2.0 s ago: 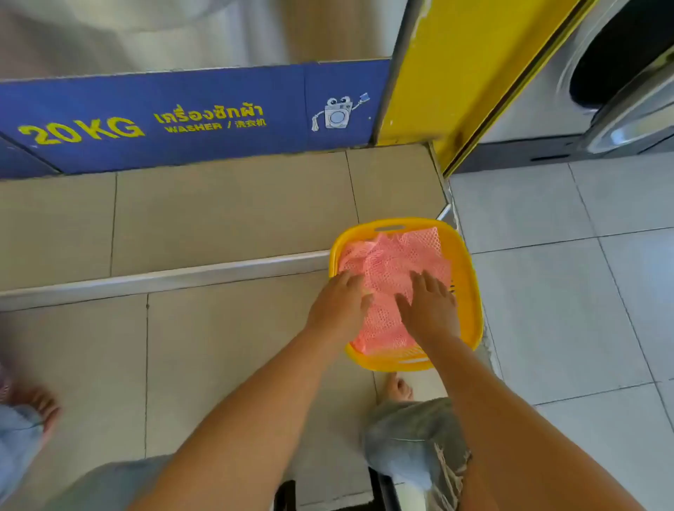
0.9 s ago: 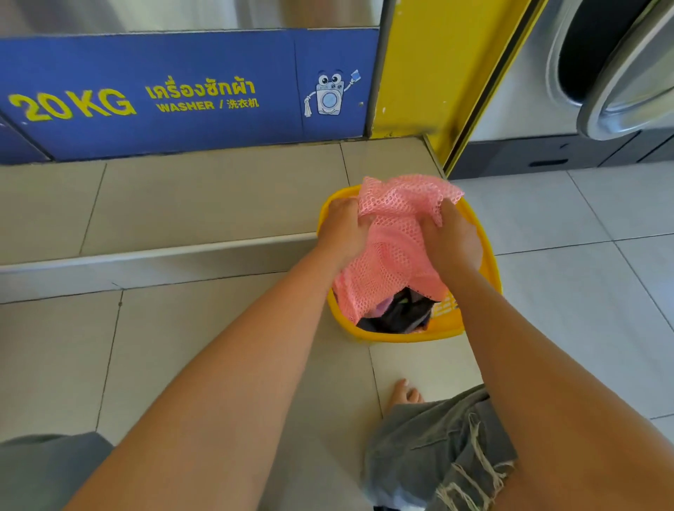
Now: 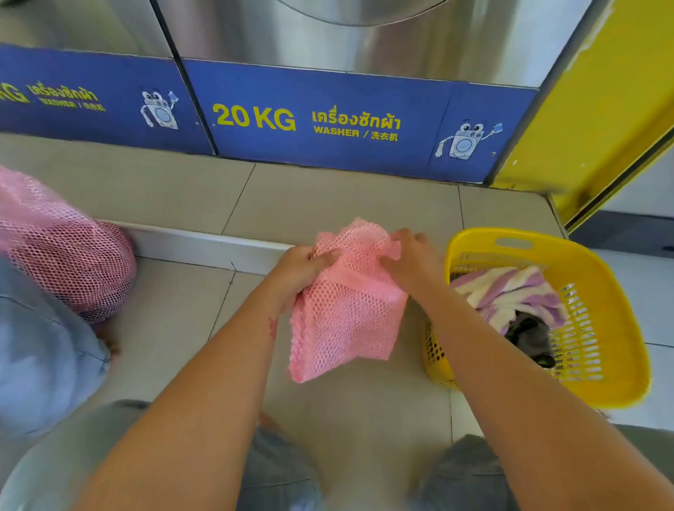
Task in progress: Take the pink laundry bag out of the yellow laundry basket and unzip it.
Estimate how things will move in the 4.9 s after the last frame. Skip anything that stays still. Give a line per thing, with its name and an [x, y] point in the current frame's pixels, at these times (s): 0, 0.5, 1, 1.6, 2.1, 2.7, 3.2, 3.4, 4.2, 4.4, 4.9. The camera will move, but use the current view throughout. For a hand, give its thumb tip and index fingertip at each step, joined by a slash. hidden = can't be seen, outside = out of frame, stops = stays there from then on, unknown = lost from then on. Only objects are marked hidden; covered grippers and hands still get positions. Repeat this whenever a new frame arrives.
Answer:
pink mesh laundry bag: [348, 300] [342, 312] [345, 316] [330, 325] [321, 302] [334, 329] [331, 303] [330, 310] [329, 302] [332, 304] [340, 318]
left hand: [340, 253]/[340, 263] [337, 261]/[339, 280] [339, 257]/[341, 274] [346, 261]/[326, 285] [296, 250]/[283, 269] [344, 264]/[337, 268] [285, 281]/[278, 282] [316, 296]/[304, 274] [293, 284]/[291, 291] [317, 266]/[323, 272] [341, 261]/[353, 270]
right hand: [382, 257]/[391, 241] [341, 290]/[341, 276] [347, 285]/[349, 284] [350, 279]/[353, 273] [385, 262]/[375, 261] [359, 261]/[352, 264] [388, 248]/[381, 249] [369, 251]/[362, 252] [411, 231]/[405, 231] [389, 236]/[397, 236] [343, 259]/[336, 276]

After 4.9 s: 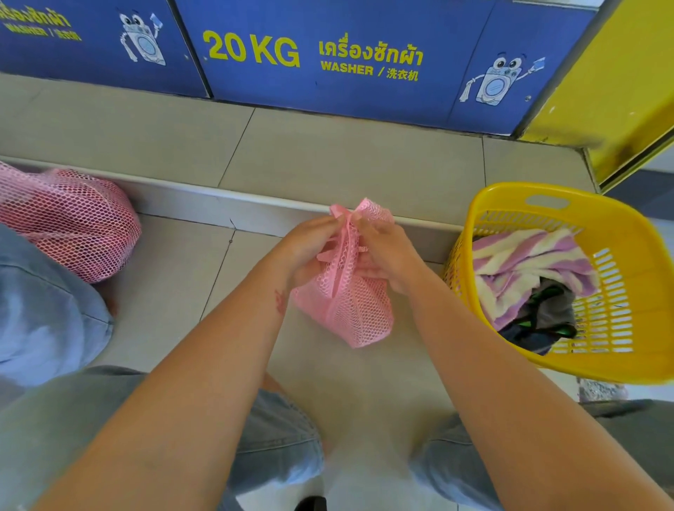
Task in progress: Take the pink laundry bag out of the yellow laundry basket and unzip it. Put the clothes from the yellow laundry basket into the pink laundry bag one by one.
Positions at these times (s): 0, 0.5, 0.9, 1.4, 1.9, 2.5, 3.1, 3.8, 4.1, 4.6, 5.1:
pink mesh laundry bag: [348, 279] [348, 281] [353, 279] [340, 267] [344, 261] [386, 266] [391, 267] [364, 285] [342, 223] [371, 210] [360, 232]
purple and white striped towel: [529, 266] [529, 266] [529, 266] [529, 266] [529, 266] [529, 266] [510, 278] [422, 177] [358, 277] [375, 284] [370, 262]
left hand: [350, 216]/[363, 227] [340, 235]/[344, 245] [346, 245]/[349, 251] [307, 182]/[307, 196] [332, 148]/[333, 170] [363, 162]/[394, 179] [368, 172]/[402, 189] [334, 149]/[375, 163] [325, 138]/[364, 156] [374, 138]/[409, 154] [324, 128]/[366, 138]
right hand: [352, 214]/[344, 234] [365, 235]/[363, 233] [374, 237]/[368, 237] [417, 238]/[414, 234] [421, 238]/[424, 224] [496, 256]/[561, 225] [534, 253]/[541, 243] [454, 169]/[481, 155] [384, 271]/[379, 247] [395, 223]/[399, 224] [377, 230]/[389, 224]

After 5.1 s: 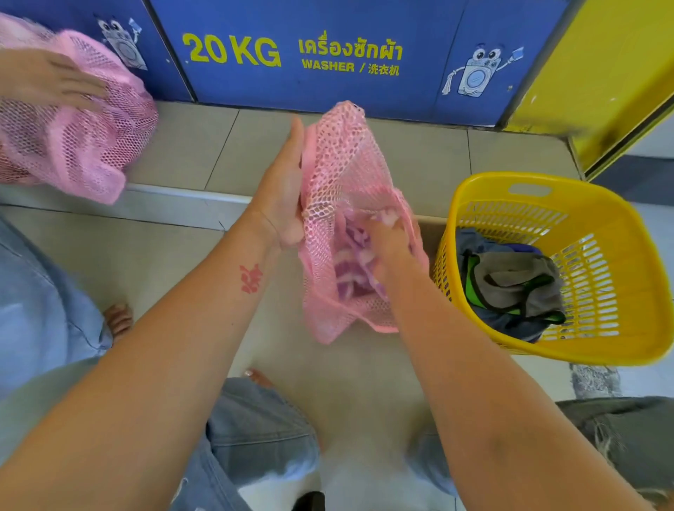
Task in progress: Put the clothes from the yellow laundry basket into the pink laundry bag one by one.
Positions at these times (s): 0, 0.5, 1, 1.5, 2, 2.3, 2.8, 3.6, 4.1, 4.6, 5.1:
pink mesh laundry bag: [342, 227] [343, 259] [378, 261] [381, 257] [372, 260] [353, 259] [343, 239] [374, 261] [380, 253] [377, 259] [372, 259]
purple and white striped towel: [358, 258] [387, 280] stops
gray garment with green and black trim: [513, 284] [513, 284] [513, 284] [510, 271] [533, 191] [399, 208] [367, 265] [383, 283] stops
slate gray and blue clothing: [484, 306] [484, 306] [484, 306] [484, 306] [484, 306] [484, 306] [484, 306] [484, 306] [495, 273] [498, 262] [572, 214]
left hand: [299, 124]/[343, 133] [303, 151]/[330, 166] [347, 149]/[370, 165] [351, 159]/[372, 171] [338, 151]/[374, 172] [317, 149]/[359, 162] [297, 150]/[324, 162] [335, 159]/[375, 176] [350, 159]/[373, 169] [338, 164]/[365, 177] [329, 155]/[364, 168]
right hand: [362, 225]/[375, 219] [380, 223]/[396, 190] [471, 276]/[524, 235] [496, 279]/[514, 262] [514, 181]/[527, 181] [386, 206]/[396, 199] [348, 296]/[355, 261] [479, 247]/[526, 220] [457, 281]/[493, 249] [512, 243]/[525, 220] [562, 156]/[581, 163]

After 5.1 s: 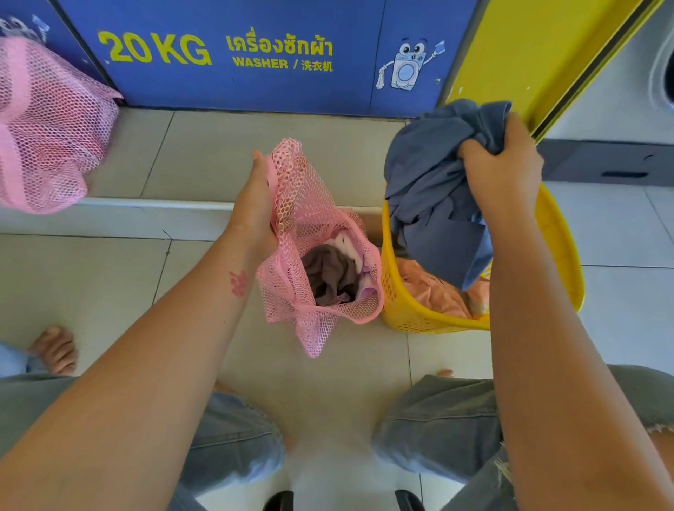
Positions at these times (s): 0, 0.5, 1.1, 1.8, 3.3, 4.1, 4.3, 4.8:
pink mesh laundry bag: [313, 253] [268, 236] [257, 245] [252, 249] [246, 255] [264, 246] [263, 241] [274, 244]
slate gray and blue clothing: [442, 190] [315, 242] [312, 264] [303, 280] [293, 280] [274, 253] [276, 247] [291, 262]
left hand: [257, 152]/[296, 163] [229, 151]/[274, 161] [210, 159]/[254, 165] [208, 164]/[245, 174] [197, 174]/[228, 180] [206, 166]/[239, 171] [193, 159]/[233, 160] [195, 154]/[231, 156]
right hand: [470, 141]/[484, 147] [322, 188]/[332, 179] [294, 272]/[290, 247] [326, 264]/[342, 243] [335, 278]/[337, 254] [259, 292]/[256, 261] [267, 288]/[255, 258] [284, 292]/[285, 250]

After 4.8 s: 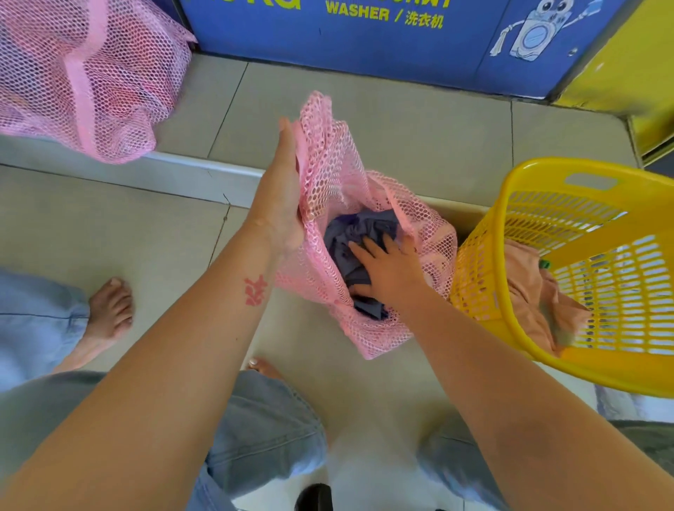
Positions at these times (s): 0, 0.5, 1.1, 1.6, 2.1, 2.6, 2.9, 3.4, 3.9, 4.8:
pink mesh laundry bag: [358, 237] [396, 275] [421, 257] [413, 249] [408, 266] [392, 261] [367, 251] [373, 249] [375, 251] [342, 253]
slate gray and blue clothing: [360, 253] [390, 277] stops
peach garment with gray stripe: [540, 298] [540, 298] [540, 298] [518, 294] [608, 287] outside [555, 261] [539, 275] [496, 267] [434, 263]
left hand: [290, 121]/[323, 126] [356, 146]/[381, 160] [400, 134]/[408, 146] [397, 131]/[401, 141] [378, 133]/[395, 151] [338, 119]/[377, 136] [333, 110]/[390, 128] [348, 108]/[392, 119] [351, 109]/[381, 121] [321, 116]/[360, 131]
right hand: [349, 285]/[354, 238] [478, 206]/[500, 169] [479, 284]/[512, 244] [491, 264]/[494, 256] [610, 202]/[608, 200] [631, 69]/[648, 69] [390, 203]/[387, 193] [414, 206]/[423, 172] [491, 214]/[506, 214] [366, 200]/[370, 200]

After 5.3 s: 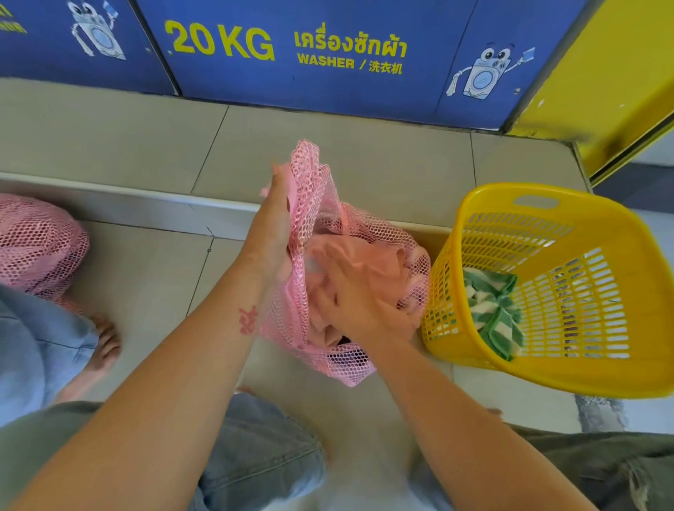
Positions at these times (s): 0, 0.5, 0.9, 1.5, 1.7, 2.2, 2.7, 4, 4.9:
pink mesh laundry bag: [332, 269] [326, 265] [325, 275] [319, 280] [330, 271] [327, 254] [337, 273] [353, 291] [381, 273]
peach garment with gray stripe: [363, 282] [358, 280] [349, 286] [333, 278] [323, 281] [345, 268] [341, 275] [347, 282] [347, 282]
left hand: [284, 161]/[306, 175] [256, 157]/[294, 162] [255, 176]/[286, 178] [263, 174]/[303, 182] [259, 169]/[297, 174] [250, 156]/[287, 159] [262, 169]/[294, 172] [298, 177]/[319, 186] [367, 178]/[378, 191]
right hand: [315, 280]/[316, 250] [319, 282]/[321, 245] [360, 313]/[386, 260] [338, 256]/[346, 244] [313, 255]/[312, 253] [325, 298]/[316, 266] [356, 290]/[386, 295] [386, 255]/[406, 215] [451, 322]/[473, 270]

